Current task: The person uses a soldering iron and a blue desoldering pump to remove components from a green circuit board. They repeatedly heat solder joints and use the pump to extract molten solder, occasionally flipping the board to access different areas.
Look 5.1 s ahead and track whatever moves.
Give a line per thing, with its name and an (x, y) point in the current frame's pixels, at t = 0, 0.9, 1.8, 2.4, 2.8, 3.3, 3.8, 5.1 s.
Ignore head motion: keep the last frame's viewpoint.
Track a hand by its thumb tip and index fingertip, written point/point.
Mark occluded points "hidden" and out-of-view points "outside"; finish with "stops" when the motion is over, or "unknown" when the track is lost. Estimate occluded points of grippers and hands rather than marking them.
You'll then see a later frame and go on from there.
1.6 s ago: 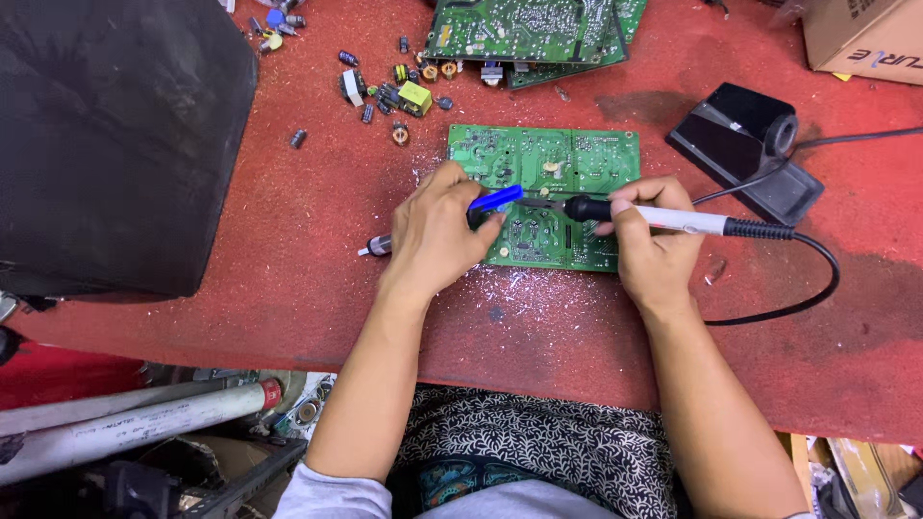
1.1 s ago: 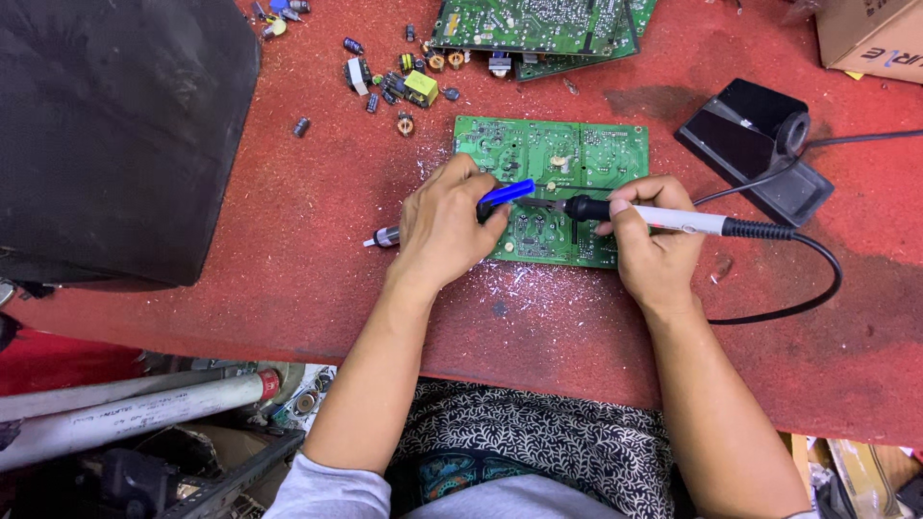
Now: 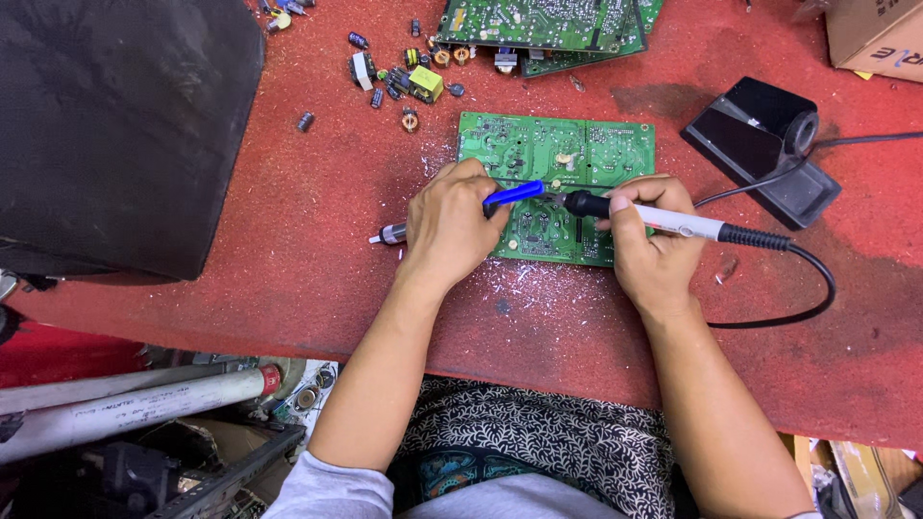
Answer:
soldering iron with white handle: (645, 215) (686, 204) (706, 193) (703, 177) (637, 212) (619, 237) (611, 237) (585, 249)
blue desoldering pump: (473, 208) (478, 208) (373, 143) (325, 161) (369, 152) (378, 147) (375, 146) (388, 139)
left hand: (503, 208)/(494, 205) (509, 210)/(499, 198) (403, 106)/(290, 60) (301, 126)/(336, 107) (358, 106)/(379, 100) (383, 101)/(348, 71) (383, 102)/(353, 74) (401, 125)/(355, 77)
right hand: (618, 196)/(622, 198) (668, 181)/(667, 186) (700, 169)/(697, 181) (727, 156)/(693, 161) (606, 194)/(620, 198) (593, 213)/(601, 225) (586, 214)/(594, 223) (559, 224)/(571, 239)

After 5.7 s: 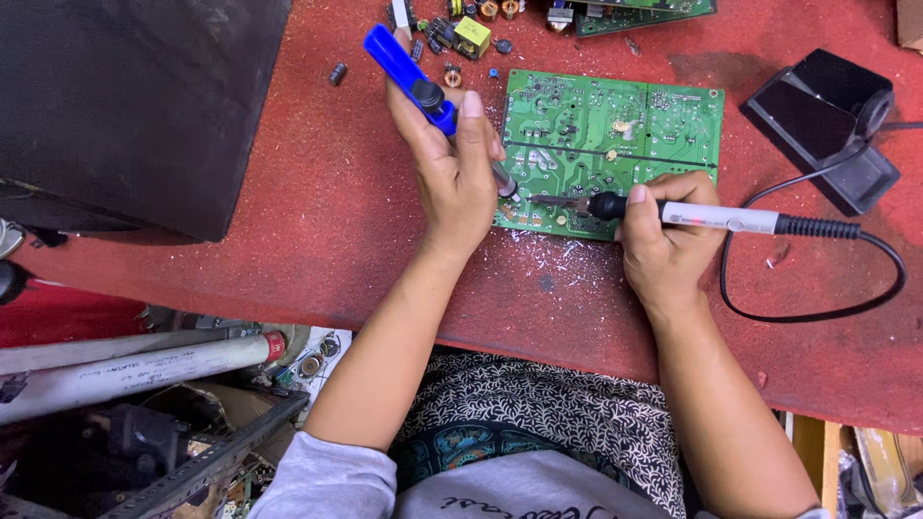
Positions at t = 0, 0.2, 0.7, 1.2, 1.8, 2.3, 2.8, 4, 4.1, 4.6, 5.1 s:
soldering iron with white handle: (668, 212) (670, 212) (666, 222) (673, 211) (670, 215) (671, 213) (673, 213) (645, 260) (639, 276) (621, 289) (618, 290)
left hand: (466, 100)/(403, 46) (459, 102)/(391, 52) stops
right hand: (638, 184)/(650, 204) (638, 182)/(650, 202) (629, 197)/(647, 209) (636, 188)/(653, 197) (631, 192)/(648, 203) (641, 185)/(652, 201) (644, 184)/(655, 205) (613, 236)/(623, 237) (605, 250)/(614, 239) (586, 263)/(588, 254) (583, 263)/(585, 254)

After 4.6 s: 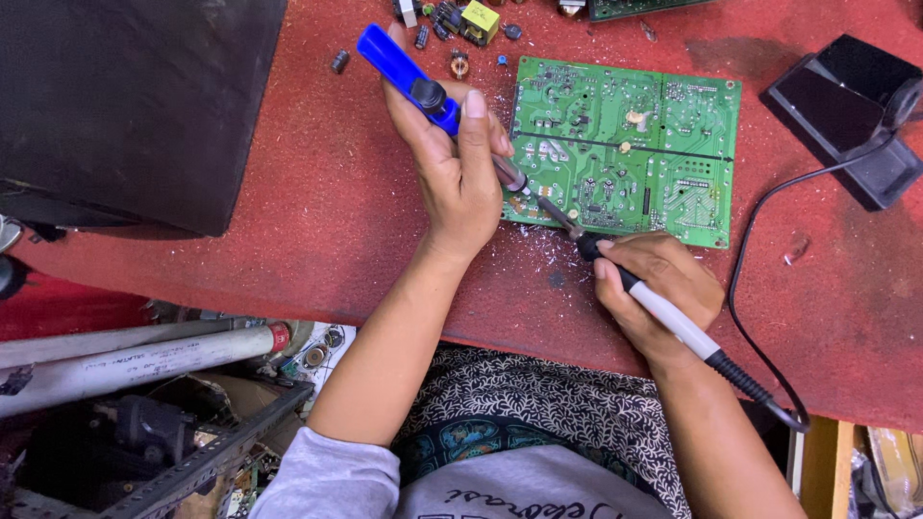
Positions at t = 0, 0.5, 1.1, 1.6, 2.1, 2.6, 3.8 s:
soldering iron with white handle: (636, 288) (633, 289) (645, 280) (653, 274) (666, 259) (681, 244) (686, 238)
right hand: (599, 261)/(602, 252) (597, 261)/(599, 252) (610, 250)/(609, 245) (617, 242)/(618, 239) (630, 230)/(629, 223) (643, 217)/(633, 209) (654, 209)/(639, 205)

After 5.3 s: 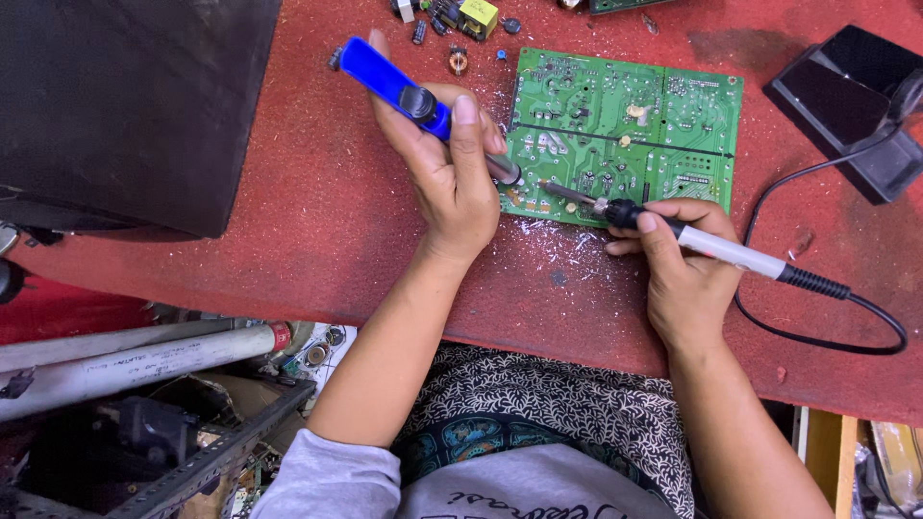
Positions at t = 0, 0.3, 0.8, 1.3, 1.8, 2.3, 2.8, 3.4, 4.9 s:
soldering iron with white handle: (684, 235) (681, 235) (673, 237) (678, 200) (676, 203) (678, 210) (680, 212) (684, 209) (690, 206)
right hand: (645, 214)/(656, 210) (640, 213)/(651, 209) (628, 211)/(643, 215) (631, 174)/(653, 195) (638, 173)/(656, 200) (642, 180)/(658, 207) (645, 179)/(659, 205) (644, 176)/(661, 198) (648, 172)/(664, 198)

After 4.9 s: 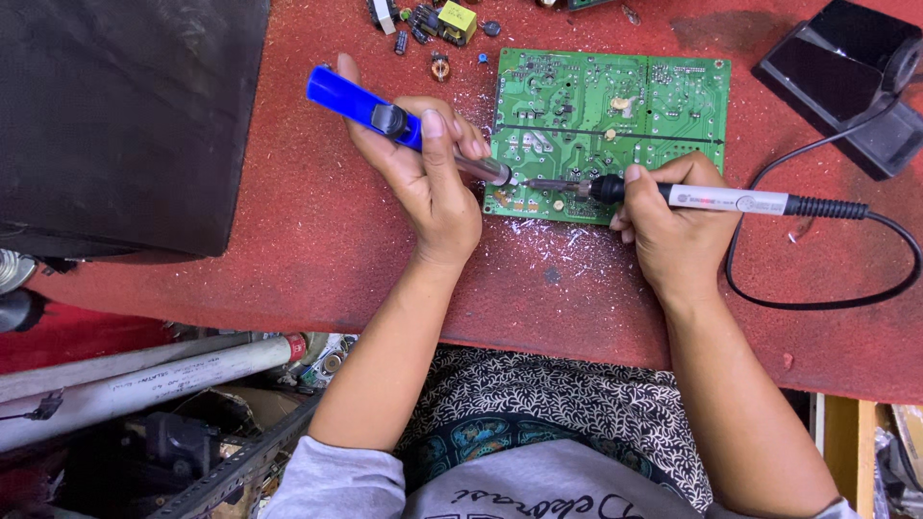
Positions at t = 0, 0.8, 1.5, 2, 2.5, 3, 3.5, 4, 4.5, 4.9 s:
soldering iron with white handle: (675, 196) (674, 201) (677, 197) (676, 200) (664, 213) (661, 218) (652, 229) (643, 242) (645, 241) (654, 227)
right hand: (631, 165)/(649, 190) (629, 172)/(648, 191) (637, 166)/(650, 188) (634, 169)/(649, 190) (618, 185)/(640, 201) (614, 189)/(634, 204) (609, 198)/(629, 211) (603, 204)/(627, 221) (603, 204)/(626, 219) (614, 189)/(633, 215)

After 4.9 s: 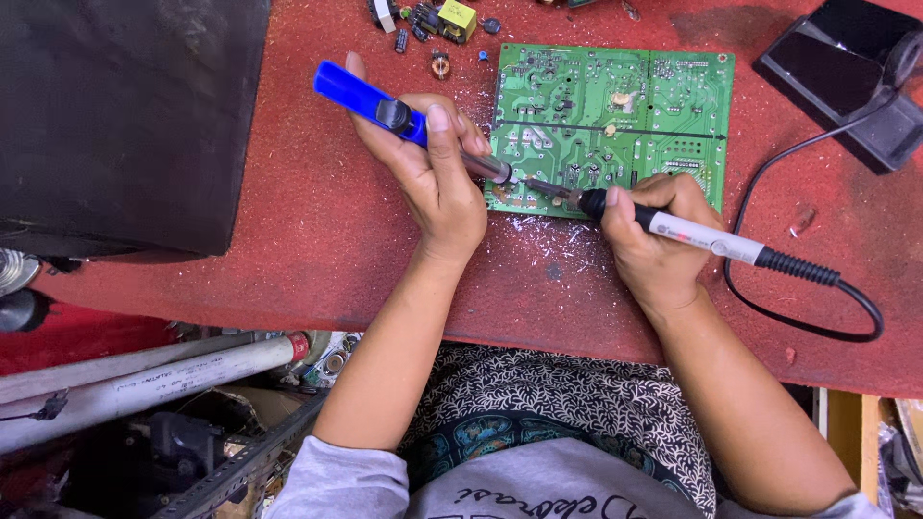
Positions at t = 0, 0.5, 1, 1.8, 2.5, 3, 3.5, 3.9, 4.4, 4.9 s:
soldering iron with white handle: (656, 222) (656, 219) (675, 205) (702, 195) (723, 188) (736, 189) (837, 84) (820, 107) (841, 139) (657, 253)
blue desoldering pump: (415, 127) (415, 129) (425, 127) (409, 167) (377, 104) (426, 115) (414, 42) (428, 55) (410, 63) (386, 65)
green circuit board: (609, 131) (609, 131) (609, 131) (609, 131) (609, 131) (609, 131) (610, 140) (608, 150) stops
left hand: (432, 111)/(352, 70) (431, 116)/(351, 74) (439, 113)/(392, 73) (316, 164)/(439, 194) (377, 99)/(385, 48) (395, 92)/(415, 55) (375, 12)/outside (398, 26)/(426, 3) (381, 38)/(390, 10) (380, 45)/(378, 15)
right hand: (616, 185)/(635, 210) (616, 184)/(635, 205) (636, 171)/(651, 188) (658, 159)/(674, 183) (690, 147)/(700, 175) (706, 146)/(718, 176) (813, 43)/(810, 78) (802, 70)/(794, 101) (804, 99)/(829, 85) (625, 237)/(624, 211)

